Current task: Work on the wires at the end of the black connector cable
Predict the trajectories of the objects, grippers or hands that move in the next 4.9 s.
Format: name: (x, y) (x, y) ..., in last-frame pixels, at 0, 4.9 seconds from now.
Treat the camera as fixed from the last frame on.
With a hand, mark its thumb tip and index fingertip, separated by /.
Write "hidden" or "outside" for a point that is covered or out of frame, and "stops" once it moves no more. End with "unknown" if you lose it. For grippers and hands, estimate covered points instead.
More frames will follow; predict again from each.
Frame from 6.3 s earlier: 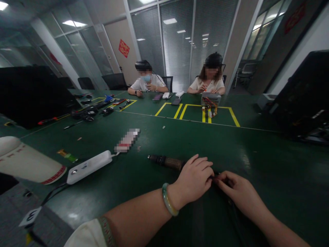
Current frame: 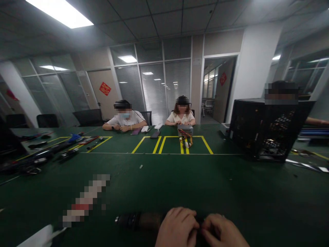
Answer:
black and brown electric screwdriver with black cable: (160, 222) outside
left hand: (193, 230)/(197, 228) outside

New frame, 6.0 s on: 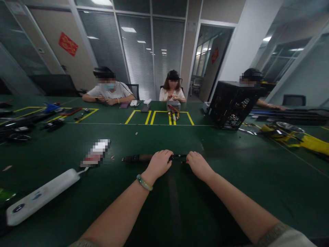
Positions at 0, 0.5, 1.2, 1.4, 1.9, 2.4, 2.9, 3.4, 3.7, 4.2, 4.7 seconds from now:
left hand: (171, 161)/(174, 156) (172, 159)/(173, 157) (176, 158)/(177, 156) (176, 158)/(177, 156) stops
right hand: (187, 161)/(187, 161) (182, 155)/(181, 157) stops

